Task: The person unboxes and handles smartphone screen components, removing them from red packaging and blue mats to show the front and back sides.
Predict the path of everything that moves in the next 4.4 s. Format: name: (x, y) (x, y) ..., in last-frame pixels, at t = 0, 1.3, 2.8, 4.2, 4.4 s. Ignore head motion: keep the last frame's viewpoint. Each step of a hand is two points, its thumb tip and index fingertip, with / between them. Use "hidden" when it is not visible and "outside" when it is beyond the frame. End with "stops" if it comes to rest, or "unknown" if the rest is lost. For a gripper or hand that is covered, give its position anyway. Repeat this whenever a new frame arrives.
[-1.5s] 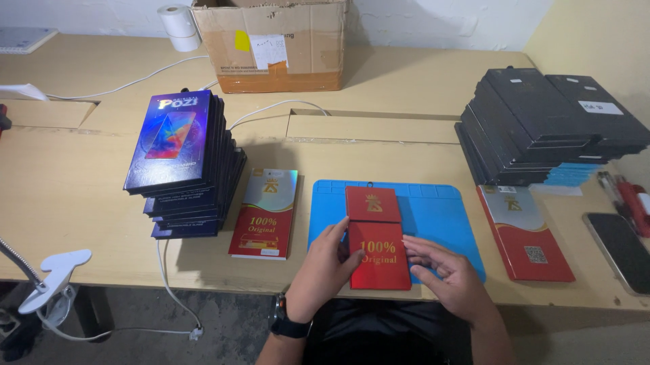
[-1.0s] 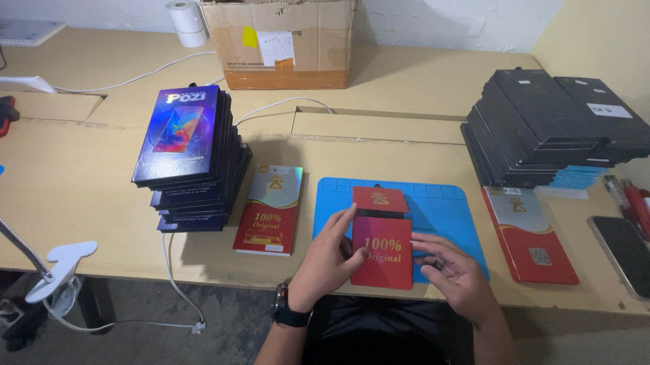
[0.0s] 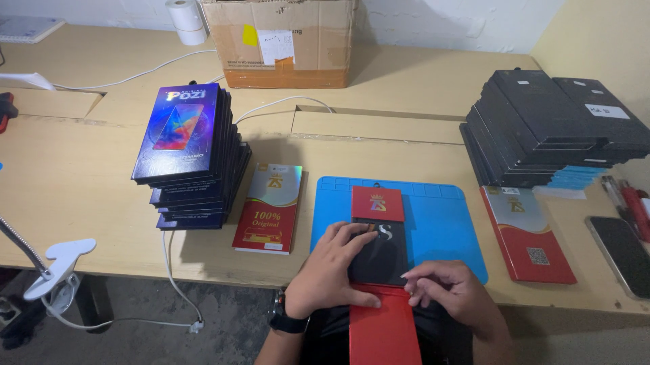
black ZS cover sheet: (380, 244) (380, 244) (378, 230) (446, 231) (446, 235)
left hand: (381, 306)/(377, 234) (382, 306)/(377, 243) (373, 274)/(374, 238) stops
right hand: (419, 279)/(402, 278) (397, 192)/(389, 167) (391, 195)/(382, 189) (446, 189)/(434, 190) (430, 198)/(414, 205)

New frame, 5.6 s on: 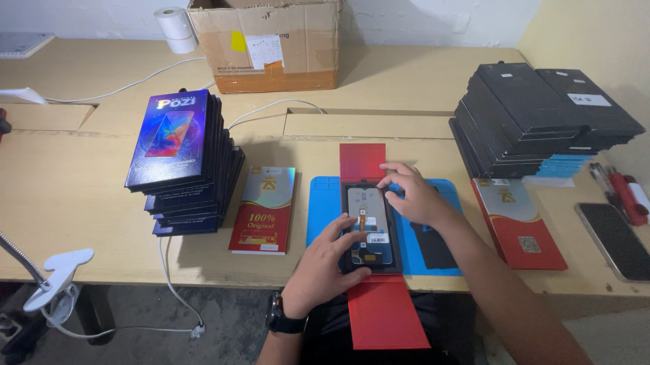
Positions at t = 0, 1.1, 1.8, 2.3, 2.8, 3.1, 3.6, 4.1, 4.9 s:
smartphone screen with flex cable: (370, 228) (372, 222) (383, 210) (371, 219) (361, 210) (362, 215) (359, 214) (356, 207) (356, 206)
left hand: (370, 270)/(368, 235) (367, 272)/(354, 211) (354, 244)/(347, 204) (352, 239)/(365, 219) (348, 236)/(353, 208) (344, 236)/(351, 208) (340, 235)/(341, 201) (348, 247)/(353, 211) (361, 263)/(349, 208)
right hand: (389, 192)/(378, 193) (387, 184)/(388, 176) (407, 172)/(408, 167) (397, 185)/(398, 158) (383, 238)/(389, 197) (380, 243)/(372, 226) (375, 254)/(363, 245) (372, 263)/(362, 241) (373, 266)/(367, 239)

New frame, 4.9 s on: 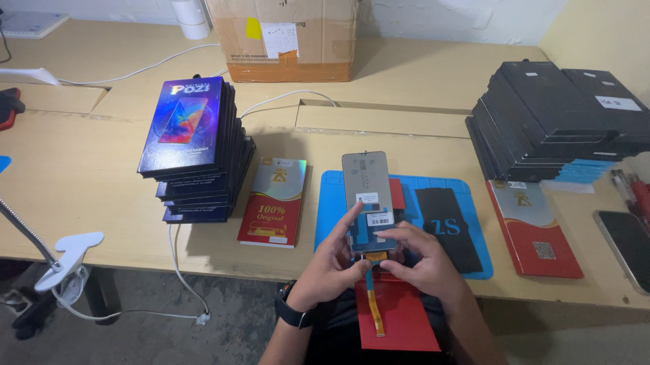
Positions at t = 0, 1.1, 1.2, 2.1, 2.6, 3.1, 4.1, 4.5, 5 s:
smartphone screen with flex cable: (369, 202) (372, 209) (373, 210) (374, 209) (370, 203) (347, 193) (363, 201) (377, 211) (377, 212)
left hand: (371, 260)/(361, 203) (373, 259)/(364, 207) (372, 260)/(365, 208) (373, 264)/(366, 208) (371, 265)/(362, 205) (362, 252)/(346, 197) (357, 245)/(371, 222) (371, 258)/(384, 230) (373, 257)/(383, 229)
right hand: (382, 263)/(377, 236) (389, 263)/(384, 241) (390, 264)/(384, 242) (388, 268)/(383, 244) (386, 268)/(380, 241) (389, 277)/(373, 267) (392, 266)/(376, 251) (386, 267)/(374, 251) (386, 266)/(375, 251)

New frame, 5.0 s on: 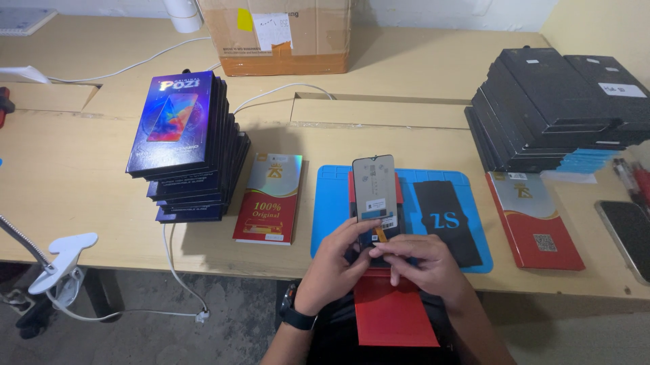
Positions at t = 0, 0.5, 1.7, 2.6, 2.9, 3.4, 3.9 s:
left hand: (373, 251)/(383, 223) (372, 250)/(383, 223) (370, 249)/(381, 224) (370, 250)/(369, 240) (369, 251)/(368, 247) (376, 257)/(376, 252) (376, 257)/(377, 250)
right hand: (387, 260)/(375, 245) (385, 261)/(372, 249) (412, 235)/(406, 212) (402, 234)/(391, 220) (396, 236)/(387, 223) (402, 228)/(392, 213) (392, 229)/(389, 220)

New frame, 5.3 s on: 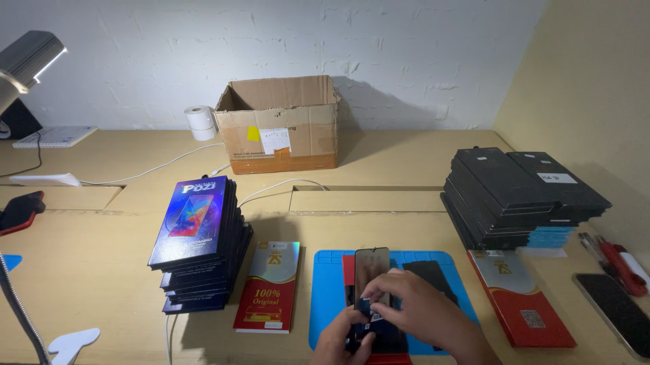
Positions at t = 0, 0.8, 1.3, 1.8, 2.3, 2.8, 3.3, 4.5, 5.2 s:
smartphone screen with flex cable: (374, 293) (365, 288) (373, 291) (352, 278) stops
left hand: (372, 336)/(368, 320) (371, 328)/(373, 302) (378, 334)/(383, 314) (349, 309)/(358, 293) (348, 311)/(353, 284) (347, 312)/(352, 285) (345, 311)/(353, 287) (348, 313)/(355, 286) (348, 316)/(320, 268)
right hand: (375, 308)/(364, 301) (373, 299)/(366, 279) (375, 294)/(386, 252) (376, 312)/(373, 268) (361, 328)/(369, 269) (365, 322)/(368, 271) (368, 324)/(370, 272) (365, 328)/(372, 272) (375, 324)/(367, 303)

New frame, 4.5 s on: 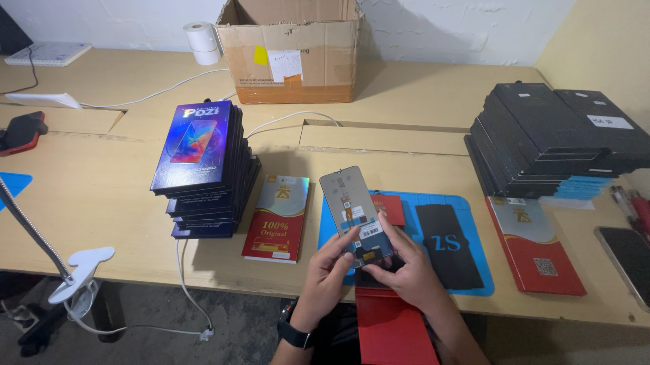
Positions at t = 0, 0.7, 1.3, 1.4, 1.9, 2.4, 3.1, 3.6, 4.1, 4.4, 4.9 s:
smartphone screen with flex cable: (356, 217) (355, 219) (355, 232) (356, 232) (372, 247) (387, 262) (389, 258) (392, 238) (399, 236) (397, 241) (395, 243)
left hand: (350, 253)/(360, 227) (350, 256)/(324, 207) (352, 262)/(342, 213) (353, 269)/(344, 215) (357, 270)/(359, 225) (363, 281)/(377, 235) (365, 280)/(375, 235) (378, 272)/(378, 235) (397, 290)/(403, 253) (396, 296)/(405, 278) (396, 300)/(406, 291)
right hand: (366, 268)/(379, 214) (377, 265)/(370, 244) (370, 284)/(360, 284) (371, 282)/(361, 285) (383, 276)/(375, 273) (430, 252)/(427, 245) (434, 238)/(427, 222) (397, 240)/(419, 198) (406, 235)/(406, 201) (402, 241)/(401, 203) (397, 249)/(397, 201)

